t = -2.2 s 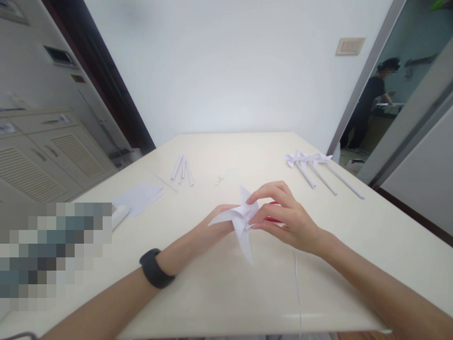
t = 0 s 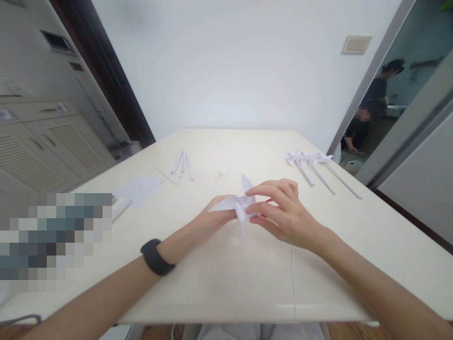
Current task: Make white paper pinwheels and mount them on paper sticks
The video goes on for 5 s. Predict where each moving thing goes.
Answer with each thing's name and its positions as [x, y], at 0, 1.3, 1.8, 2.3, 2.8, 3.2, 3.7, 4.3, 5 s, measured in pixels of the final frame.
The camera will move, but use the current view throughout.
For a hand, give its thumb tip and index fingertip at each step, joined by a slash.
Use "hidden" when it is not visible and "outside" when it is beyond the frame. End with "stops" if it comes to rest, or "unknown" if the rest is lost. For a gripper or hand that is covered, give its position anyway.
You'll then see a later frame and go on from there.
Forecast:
white paper pinwheel head: [241, 205] [241, 207] [244, 211] [249, 215] [249, 220] [250, 221] [250, 223] [252, 223] [253, 228]
left hand: [249, 210]/[252, 209] [244, 206]/[247, 196] [248, 210]/[252, 205] [249, 217]/[250, 216] [251, 218]/[255, 217] [253, 223]/[259, 217] [252, 224]/[258, 221] [253, 225]/[259, 224] [255, 237]/[256, 237]
right hand: [256, 215]/[251, 215] [252, 208]/[243, 205] [253, 208]/[250, 206] [259, 201]/[253, 194] [256, 214]/[251, 212] [256, 216]/[255, 217] [258, 209]/[253, 216] [259, 206]/[252, 201] [254, 223]/[253, 224]

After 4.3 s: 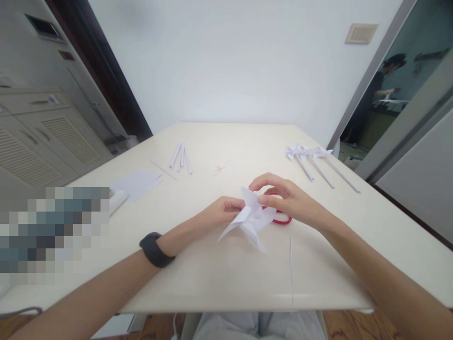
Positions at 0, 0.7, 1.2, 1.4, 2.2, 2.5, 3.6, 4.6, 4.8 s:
white paper pinwheel head: [251, 215] [252, 221] [249, 204] [245, 200] [244, 198] [245, 195] [263, 179] [263, 180] [266, 176]
thin white paper stick: [164, 170] [164, 170] [164, 170] [164, 170] [164, 170] [164, 170] [147, 168] [216, 171] [224, 176]
left hand: [252, 218]/[258, 217] [254, 229]/[255, 230] [249, 208]/[254, 205] [246, 205]/[250, 202] [247, 203]/[248, 205] [246, 202]/[249, 201] [175, 177]/[181, 179] [214, 179]/[219, 177] [221, 183]/[229, 179]
right hand: [258, 199]/[252, 194] [253, 215]/[252, 216] [266, 188]/[267, 188] [258, 201]/[255, 202] [254, 201]/[252, 204] [256, 199]/[252, 201] [269, 182]/[269, 184] stops

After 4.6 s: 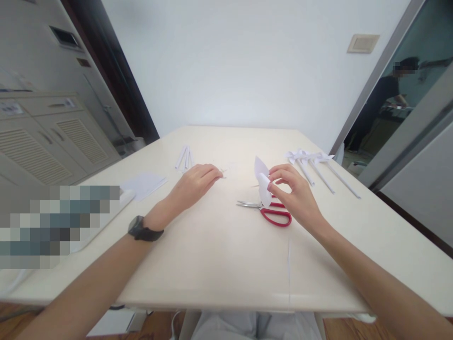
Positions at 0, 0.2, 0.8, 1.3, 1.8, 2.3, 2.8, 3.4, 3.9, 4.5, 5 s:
white paper pinwheel head: [263, 182] [265, 179] [264, 181] [257, 188] [258, 188] [257, 188] [256, 189] [254, 194] [249, 196] [231, 178] [226, 170]
thin white paper stick: [219, 173] [226, 177] [197, 215] [210, 256] [208, 254] [209, 255] [209, 254] [210, 256] [219, 262] [233, 255] [253, 234]
left hand: [217, 180]/[222, 179] [224, 185]/[231, 180] [195, 157]/[199, 153] [242, 199]/[246, 198] [241, 198]/[242, 196] [242, 199]/[245, 198] [243, 200]/[244, 200] [244, 203]/[243, 205] [245, 207]/[247, 210] [232, 187]/[234, 185] [223, 179]/[227, 179]
right hand: [269, 184]/[267, 185] [270, 182]/[268, 184] [268, 183]/[268, 187] [261, 189]/[261, 191] [262, 190]/[261, 192] [260, 189]/[261, 191] [260, 192]/[259, 193] [256, 199]/[252, 195] [252, 198]/[255, 203] [251, 203]/[248, 214] [246, 224]/[245, 229]

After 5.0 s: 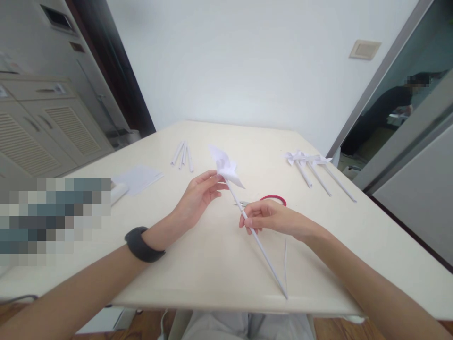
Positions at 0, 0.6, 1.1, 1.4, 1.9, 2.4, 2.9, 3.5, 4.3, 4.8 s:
white paper pinwheel head: [226, 167] [217, 164] [227, 181] [230, 182] [230, 184] [230, 184] [224, 178] [222, 167] [201, 158] [263, 156]
thin white paper stick: [256, 236] [251, 192] [260, 187] [260, 186] [260, 183] [260, 183] [257, 184] [252, 184] [243, 176] [284, 168]
left hand: [222, 176]/[226, 177] [219, 175]/[221, 171] [222, 185]/[224, 183] [217, 181]/[223, 179] [215, 167]/[223, 174] [218, 172]/[226, 176] [222, 180]/[226, 172] [221, 177]/[223, 181] [205, 168]/[204, 166] [222, 181]/[224, 176]
right hand: [245, 224]/[243, 229] [260, 198]/[254, 207] [270, 189]/[260, 193] [270, 188]/[261, 193] [274, 183]/[267, 186] [273, 185]/[267, 188] [269, 186]/[263, 191] [265, 190]/[261, 193] [273, 185]/[270, 190] [298, 177]/[297, 179]

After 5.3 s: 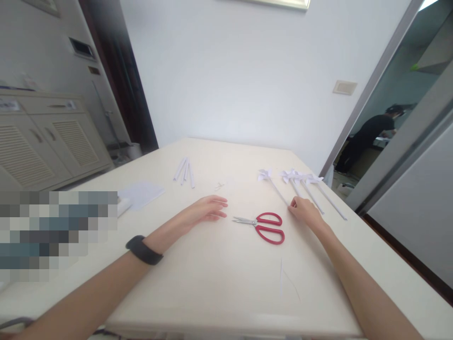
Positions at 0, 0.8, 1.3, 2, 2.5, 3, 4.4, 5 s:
square white paper sheet: [141, 195] [141, 195] [141, 195] [141, 195] [150, 202] hidden [243, 210] [256, 209]
left hand: [225, 206]/[228, 203] [187, 187]/[185, 181] [171, 196]/[168, 190] [177, 197]/[175, 190] [177, 198]/[176, 191] unknown
right hand: [293, 207]/[294, 209] [296, 202]/[299, 205] [295, 203]/[296, 205] [291, 206]/[292, 209] [287, 207]/[287, 211] [286, 209]/[286, 212] [256, 211]/[252, 221] [258, 210]/[258, 216]

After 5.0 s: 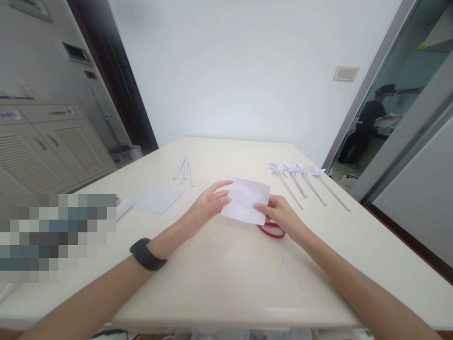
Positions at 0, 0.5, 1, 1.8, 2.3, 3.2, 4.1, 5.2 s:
square white paper sheet: [246, 201] [235, 209] [223, 205] [238, 201] [251, 212] [247, 215] [252, 215] [238, 207]
left hand: [232, 197]/[235, 181] [240, 211]/[246, 203] [232, 197]/[242, 194] [240, 214]/[242, 197] [242, 219]/[245, 213] [245, 227]/[245, 221] [246, 224]/[243, 221] [152, 184]/[124, 164]
right hand: [256, 204]/[257, 210] [261, 205]/[247, 188] [253, 215]/[231, 202] [247, 217]/[239, 194] [250, 218]/[251, 214] [252, 216]/[262, 219] [254, 213]/[262, 217] [253, 209]/[262, 214]

